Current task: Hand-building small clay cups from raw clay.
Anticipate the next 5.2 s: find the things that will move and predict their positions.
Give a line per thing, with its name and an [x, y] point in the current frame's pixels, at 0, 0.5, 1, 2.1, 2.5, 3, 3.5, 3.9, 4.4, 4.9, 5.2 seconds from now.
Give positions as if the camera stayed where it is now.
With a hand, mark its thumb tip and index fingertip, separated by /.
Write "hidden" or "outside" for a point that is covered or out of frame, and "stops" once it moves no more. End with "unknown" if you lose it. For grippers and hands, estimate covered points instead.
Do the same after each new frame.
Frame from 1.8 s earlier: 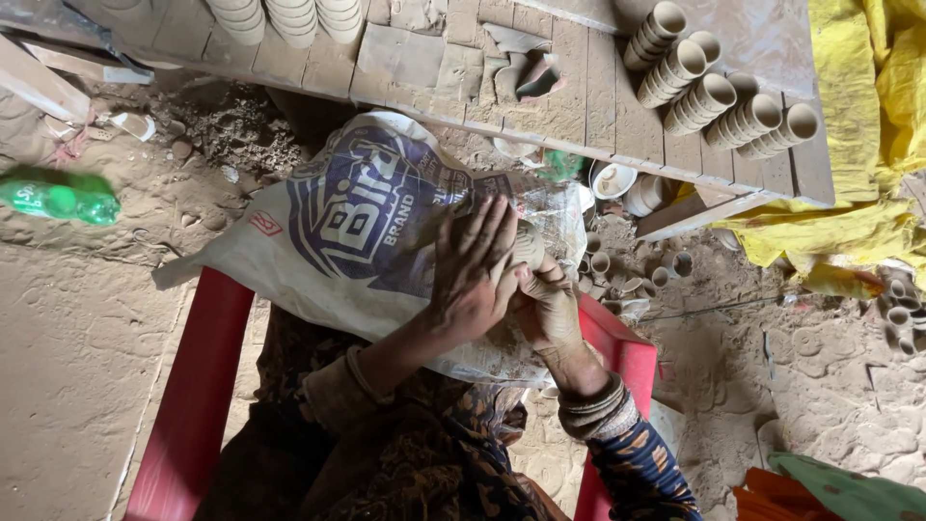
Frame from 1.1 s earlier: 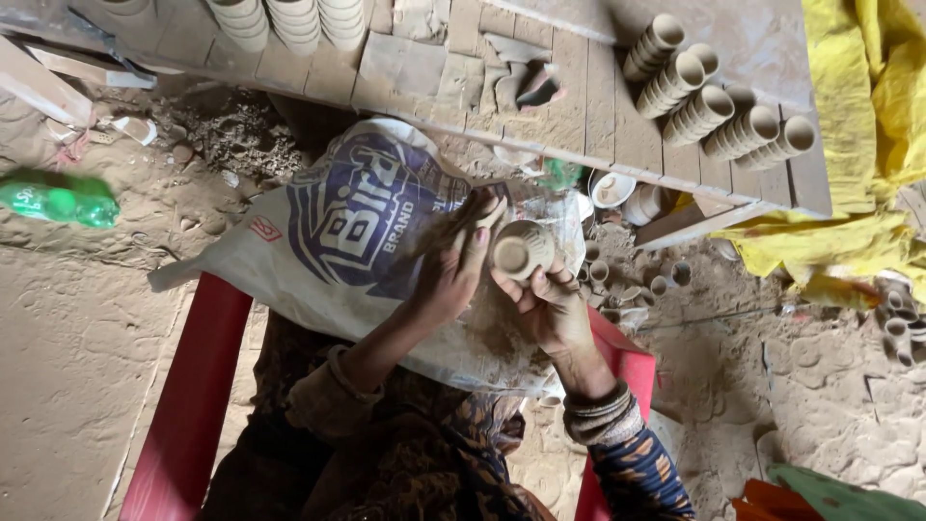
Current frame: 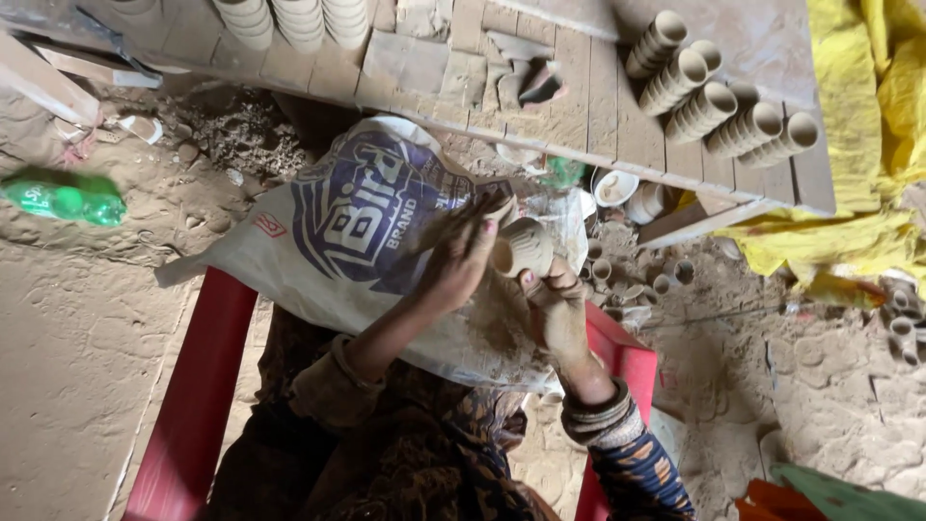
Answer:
small ribbed clay cup: [522, 249] [528, 252] [506, 259] [517, 247] [518, 262] [517, 273] [512, 282] [511, 271] [509, 257] [522, 253] [537, 248]
worn sandpaper piece: [495, 211] [485, 270] [476, 239] [490, 241] [491, 252] [495, 251] [490, 249] [518, 297] [475, 272] [480, 226] [495, 290]
left hand: [492, 230]/[502, 200] [498, 259]/[505, 237] [496, 236]/[494, 222] [500, 240]/[498, 193] [507, 248]/[511, 200] [505, 249]/[520, 208] [518, 238]/[522, 214] [529, 251]/[529, 209] [472, 226]/[509, 217] [467, 242]/[483, 200] [509, 285]/[513, 243]
right hand: [526, 274]/[525, 258] [520, 280]/[526, 258] [511, 291]/[508, 273] [515, 287]/[515, 271] [512, 287]/[511, 274] [514, 299]/[505, 293] [513, 300]/[500, 280] [517, 300]/[514, 283] [513, 289]/[515, 272] [534, 277]/[529, 247] [527, 278]/[529, 256]

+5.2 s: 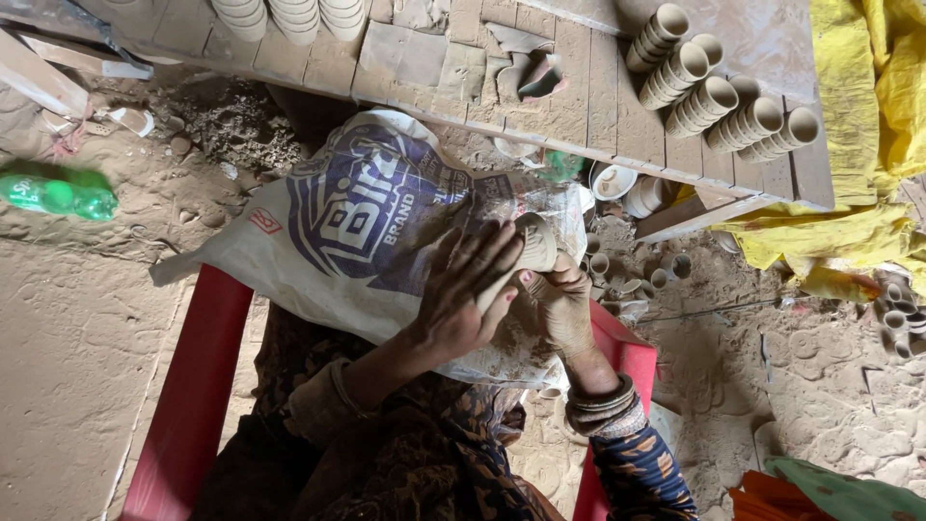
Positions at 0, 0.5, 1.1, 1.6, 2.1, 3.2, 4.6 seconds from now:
small ribbed clay cup: [535, 243] [527, 251] [523, 246] [513, 246] [513, 260] [521, 239] [569, 225]
worn sandpaper piece: [493, 287] [502, 269] [497, 265] [458, 236] [495, 271] [510, 302] [396, 185]
left hand: [508, 282]/[511, 239] [510, 264]/[514, 228] [507, 259]/[502, 231] [471, 239]/[477, 201] [505, 258]/[500, 226] [523, 292]/[524, 244] [374, 148]/[407, 156]
right hand: [526, 273]/[528, 251] [519, 272]/[523, 260] [514, 273]/[517, 264] [518, 276]/[519, 261] [517, 279]/[511, 266] [541, 260]/[530, 242] [547, 261]/[564, 243]

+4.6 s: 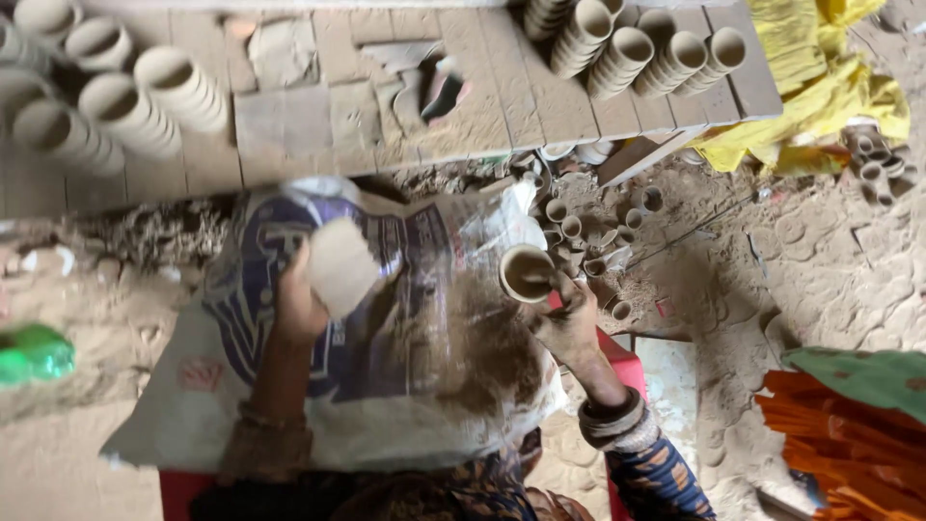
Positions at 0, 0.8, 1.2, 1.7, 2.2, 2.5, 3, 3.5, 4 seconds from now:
small ribbed clay cup: [527, 274] [589, 108] [574, 94] stops
worn sandpaper piece: [342, 266] [343, 277] [337, 269] [341, 269] [345, 270] [350, 274] [355, 274] [368, 280] [371, 274]
small clay cup: hidden outside outside outside outside outside [405, 97] [406, 113] [406, 120]
small ribbed clay cup: hidden outside outside outside outside outside [455, 69] [436, 81] [374, 83]
left hand: [304, 241]/[342, 231] [303, 248]/[344, 239] [291, 253]/[335, 237] [293, 245]/[343, 234] [302, 253]/[345, 242] [309, 258]/[353, 248] [315, 253]/[351, 245] [327, 259]/[363, 252] [329, 256]/[367, 249]
right hand: [518, 303]/[531, 277] [583, 131]/[593, 113] [546, 124]/[557, 92] [389, 52]/[399, 6] outside outside [443, 72]/[429, 55] [430, 83]/[429, 73] [411, 101]/[411, 81]

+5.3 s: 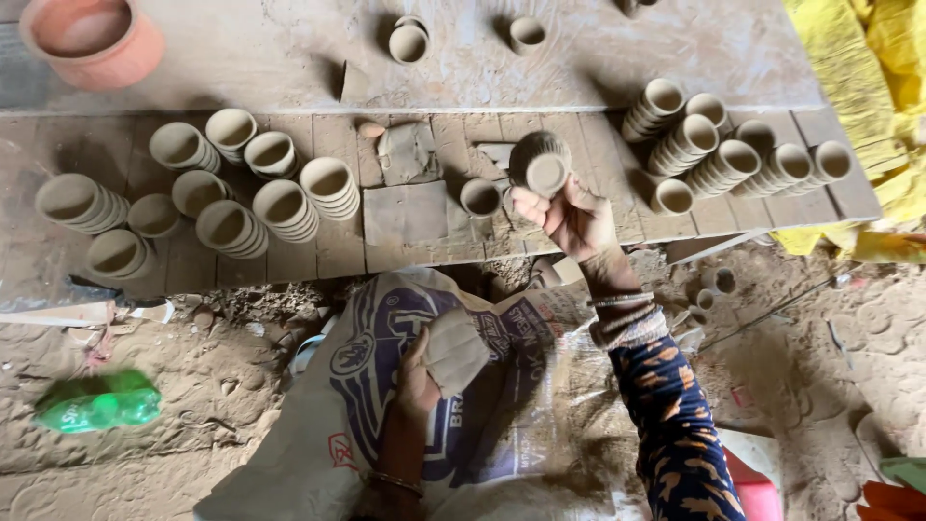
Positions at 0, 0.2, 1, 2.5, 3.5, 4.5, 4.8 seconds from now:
worn sandpaper piece: [454, 350] [449, 352] [604, 427] [545, 364] [594, 427] [603, 433] [549, 410]
small ribbed clay cup: [541, 164] [577, 210] hidden [559, 356] hidden hidden [574, 386]
left hand: [421, 329]/[452, 320] [415, 330]/[445, 322] [618, 425]/[637, 377] [545, 324]/[566, 327] [597, 407]/[603, 376] [630, 441]/[648, 417] [554, 342]/[575, 331]
right hand: [573, 171]/[539, 159] [617, 205]/[564, 193] [608, 323]/[571, 351] [544, 336]/[561, 333] [556, 392]/[539, 394] [565, 358]/[565, 336] [565, 384]/[548, 356]

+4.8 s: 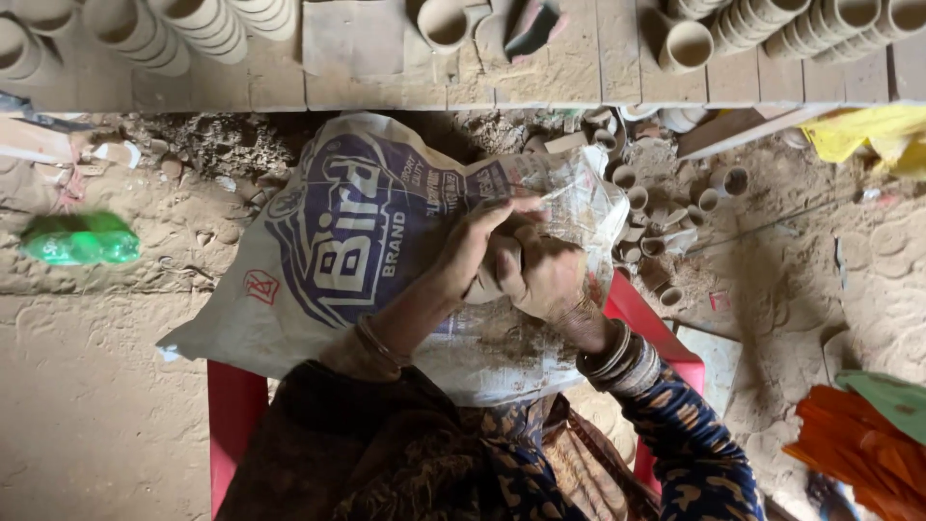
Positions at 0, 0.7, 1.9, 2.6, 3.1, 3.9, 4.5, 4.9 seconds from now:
worn sandpaper piece: [489, 275] [474, 284] [515, 289] [491, 230] [484, 231] [476, 225] [438, 224] [492, 205]
small ribbed clay cup: [514, 249] [503, 245] [526, 250] [532, 220] [526, 236] [520, 243] [566, 231] [546, 250]
left hand: [502, 203]/[530, 195] [504, 212]/[523, 214] [534, 288]/[536, 269] [526, 245]/[533, 235] [507, 270]/[515, 256] [488, 213]/[511, 227] [430, 218]/[446, 184] [511, 232]/[513, 219]
right hand: [510, 251]/[504, 226] [478, 285]/[476, 268] [527, 235]/[530, 217] [523, 220]/[524, 194] [561, 210]/[528, 213] [518, 250]/[524, 224] [607, 203]/[549, 198] [575, 208]/[522, 222]

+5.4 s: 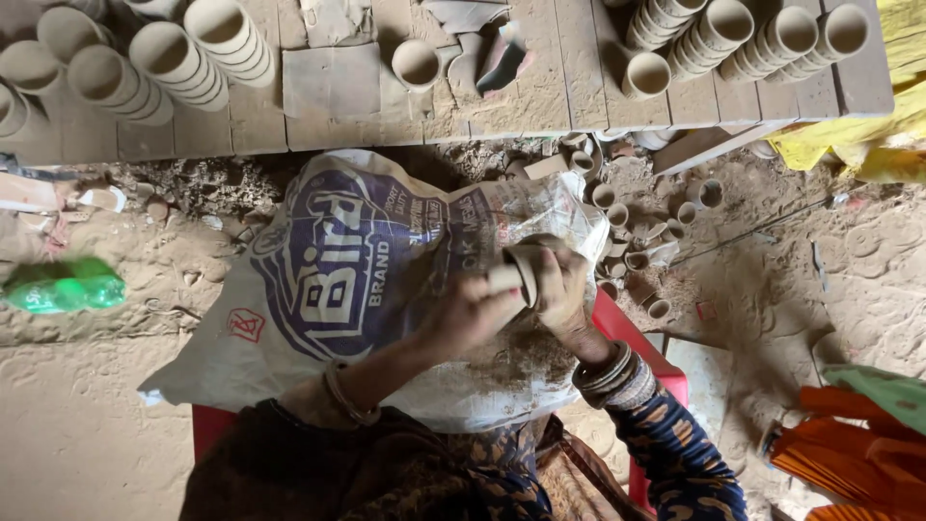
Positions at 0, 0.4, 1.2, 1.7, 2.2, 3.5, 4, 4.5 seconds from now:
worn sandpaper piece: [502, 278] [491, 266] [487, 267] [481, 269] [472, 263] [489, 297] [434, 258] [479, 252]
small ribbed clay cup: [524, 274] [510, 272] [500, 270] [497, 270] [493, 268] [509, 290] [543, 272] [543, 271]
left hand: [520, 293]/[527, 288] [510, 286]/[510, 287] [503, 272]/[499, 269] [494, 277]/[494, 280] [506, 284]/[503, 284] [495, 286]/[493, 284] [450, 270]/[454, 264] [518, 289]/[522, 282]
right hand: [511, 274]/[536, 245] [527, 241]/[504, 238] [501, 250]/[495, 257] [505, 269]/[510, 234] [513, 254]/[499, 271] [502, 277]/[492, 253] [561, 231]/[517, 245] [563, 234]/[521, 242]

